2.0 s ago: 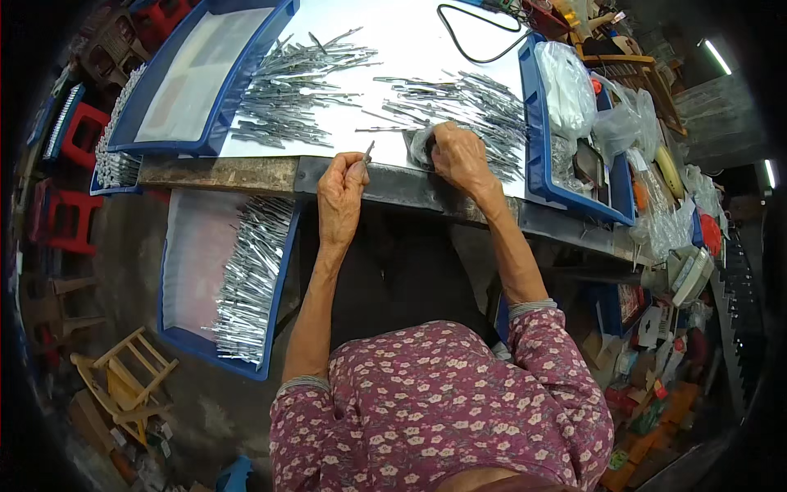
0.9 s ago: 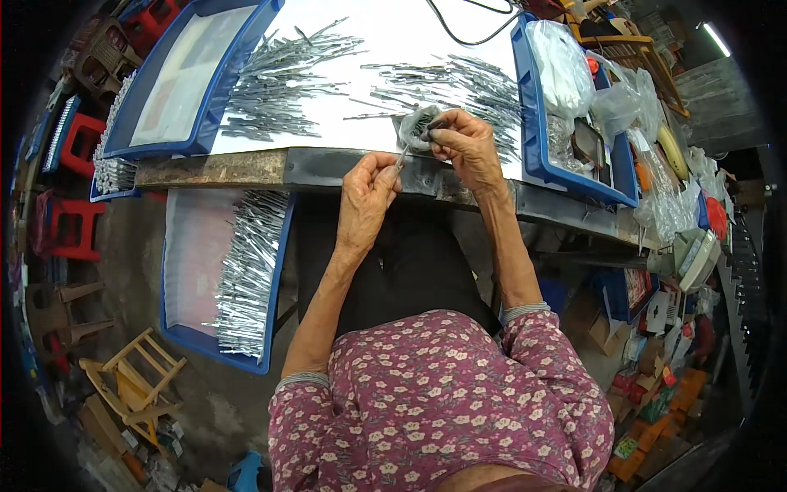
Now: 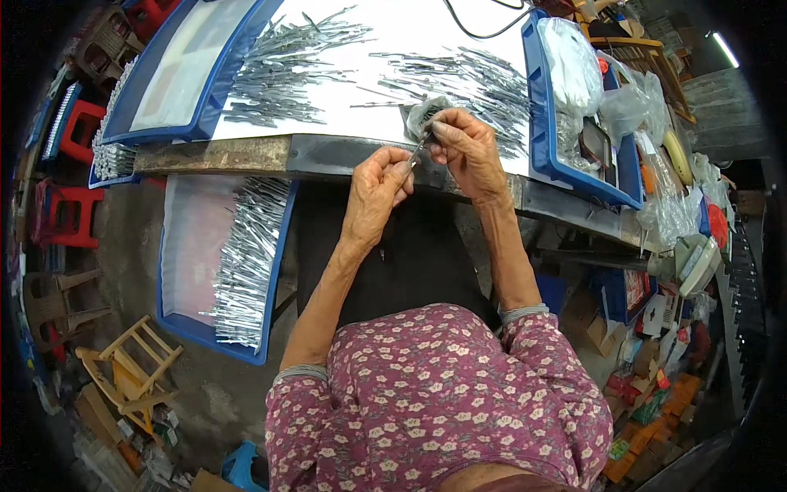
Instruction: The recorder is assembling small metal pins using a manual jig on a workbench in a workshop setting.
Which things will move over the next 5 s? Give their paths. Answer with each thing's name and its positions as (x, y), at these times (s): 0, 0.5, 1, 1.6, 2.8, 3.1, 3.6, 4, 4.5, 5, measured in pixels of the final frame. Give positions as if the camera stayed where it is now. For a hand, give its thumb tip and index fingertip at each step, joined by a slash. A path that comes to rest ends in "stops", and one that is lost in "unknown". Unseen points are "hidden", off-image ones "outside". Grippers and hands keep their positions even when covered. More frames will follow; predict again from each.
thin gray metal pin: (414, 156) (414, 157) (409, 163) (411, 177) (415, 193) (414, 185) (386, 128) hidden hidden hidden
left hand: (410, 163)/(415, 165) (407, 166)/(415, 170) (400, 171)/(411, 177) (403, 185)/(413, 190) (409, 197)/(413, 202) (407, 192)/(412, 195) (378, 141)/(378, 133) (402, 95)/(406, 87) (417, 91)/(424, 85) (335, 79)/(342, 69)
right hand: (442, 126)/(434, 124) (433, 131)/(426, 130) (428, 138)/(421, 140) (424, 153)/(421, 156) (430, 181)/(435, 180) (427, 177)/(429, 176) (439, 115)/(440, 111) (434, 122)/(435, 116) (436, 129)/(435, 121) (439, 131)/(437, 122)

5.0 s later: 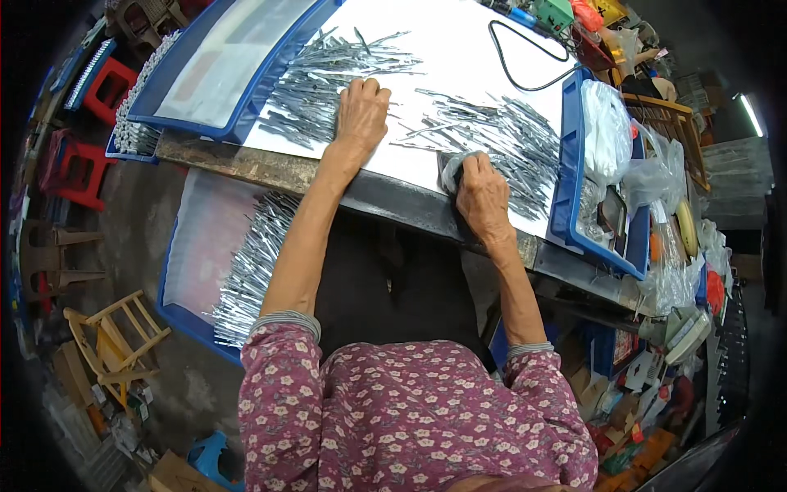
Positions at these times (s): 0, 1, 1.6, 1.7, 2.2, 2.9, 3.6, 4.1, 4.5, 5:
small bunch of gray metal pins: hidden (421, 90) (419, 116) (418, 121) (416, 146) (402, 181) (407, 198) (409, 200) (410, 205) (407, 213)
left hand: (378, 107)/(387, 98) (406, 102)/(405, 92) (442, 126)/(446, 117) (453, 124)/(461, 116) (426, 159)/(428, 158) (414, 184)/(421, 185) (413, 200)/(425, 202) (420, 207)/(425, 210) (421, 214)/(425, 214) (417, 224)/(422, 223)
right hand: (471, 181)/(470, 172) (471, 175)/(474, 172) (468, 177)/(471, 171) (467, 177)/(469, 171) (480, 181)/(482, 173) (442, 199)/(439, 190) (452, 190)/(441, 184) (456, 187)/(446, 184) (453, 190)/(442, 189) (444, 196)/(435, 200)

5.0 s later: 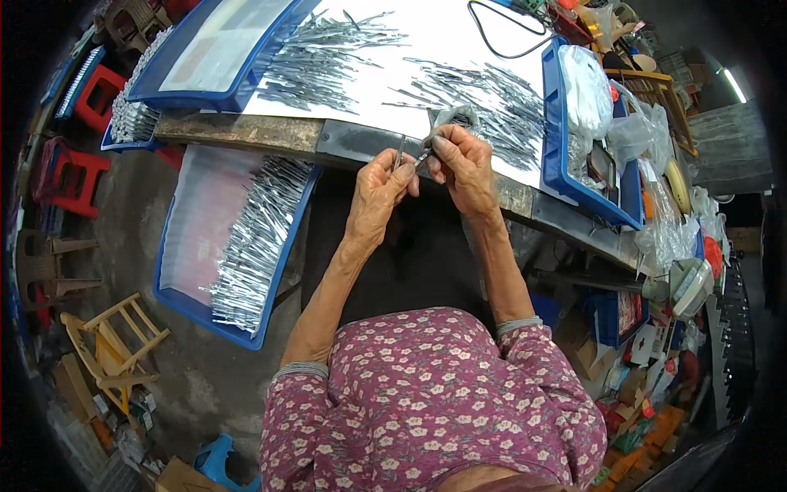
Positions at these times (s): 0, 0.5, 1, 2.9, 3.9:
small bunch of gray metal pins: (403, 157) (402, 159) (410, 165) (412, 167) (420, 170)
left hand: (414, 165)/(418, 167) (416, 166)/(418, 164) (425, 173)/(423, 175) (423, 170)/(420, 186) (428, 176)/(428, 190)
right hand: (437, 139)/(429, 145) (432, 146)/(425, 149) (437, 152)/(432, 153) (465, 121)/(467, 119) (476, 121)/(473, 124)

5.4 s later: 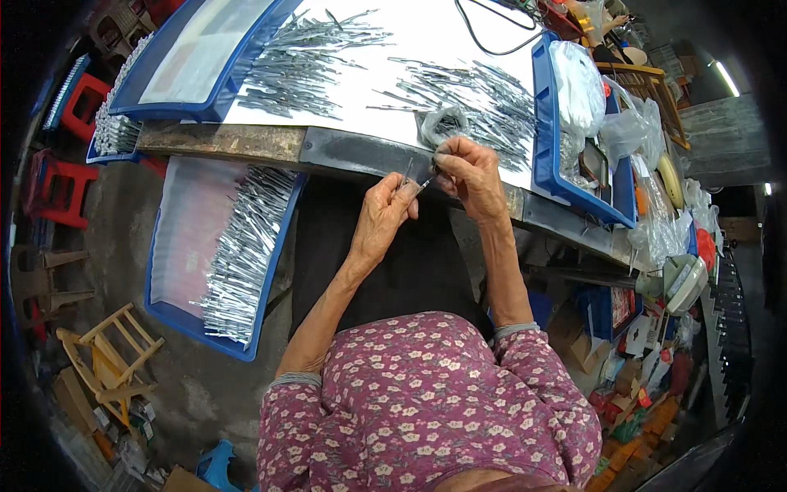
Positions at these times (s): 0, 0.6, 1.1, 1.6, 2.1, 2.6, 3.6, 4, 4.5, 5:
left hand: (415, 185)/(418, 197) (413, 187)/(414, 200) (417, 190)/(421, 202) (418, 191)/(421, 204) (418, 192)/(422, 205) (420, 198)/(422, 209) stops
right hand: (440, 157)/(439, 159) (434, 157)/(432, 161) (437, 155)/(433, 156) (433, 155)/(430, 155) (429, 156)/(426, 155) (433, 156)/(428, 155) (429, 158)/(424, 157) stops

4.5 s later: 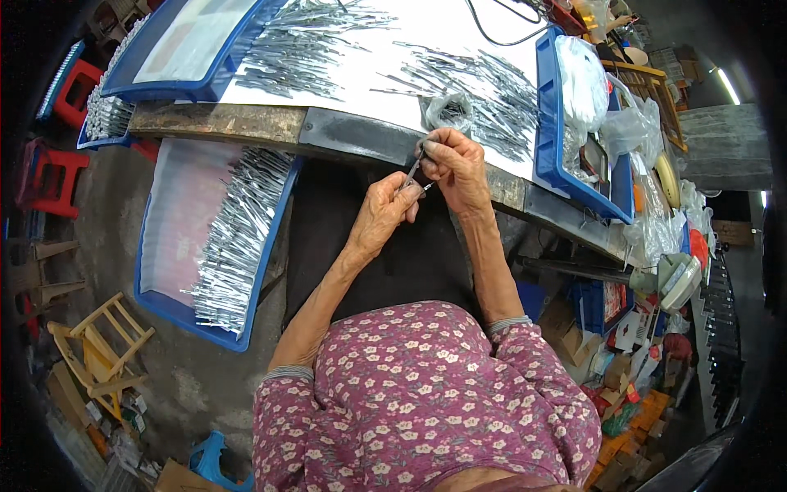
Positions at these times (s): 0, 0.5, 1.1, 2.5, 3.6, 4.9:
small bunch of gray metal pins: (412, 175) (414, 174) (413, 175) (411, 173) (396, 144) hidden
left hand: (420, 184)/(423, 196) (421, 185)/(423, 196) (418, 185)/(425, 199) (417, 182)/(424, 197) (405, 154)/(409, 145) (301, 27)/(312, 21)
right hand: (432, 145)/(426, 142) (432, 145)/(427, 143) (430, 146)/(426, 146) (434, 156)/(429, 155) (464, 150)/(463, 150) (457, 155)/(458, 155)

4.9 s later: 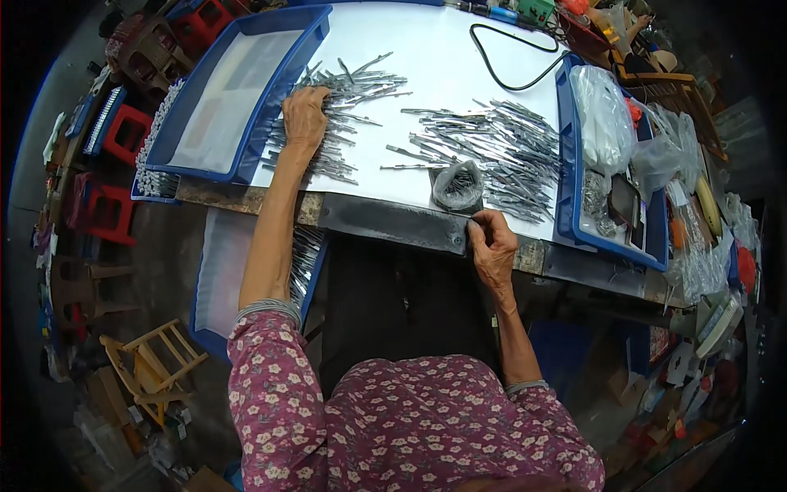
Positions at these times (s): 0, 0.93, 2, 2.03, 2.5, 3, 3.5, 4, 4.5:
left hand: (316, 102)/(325, 94) (351, 116)/(360, 104) (341, 120)/(347, 117) (341, 120)/(346, 116) (372, 124)/(373, 113) (451, 131)/(447, 109) (467, 138)/(451, 117) (461, 131)/(456, 120) (460, 132)/(457, 124)

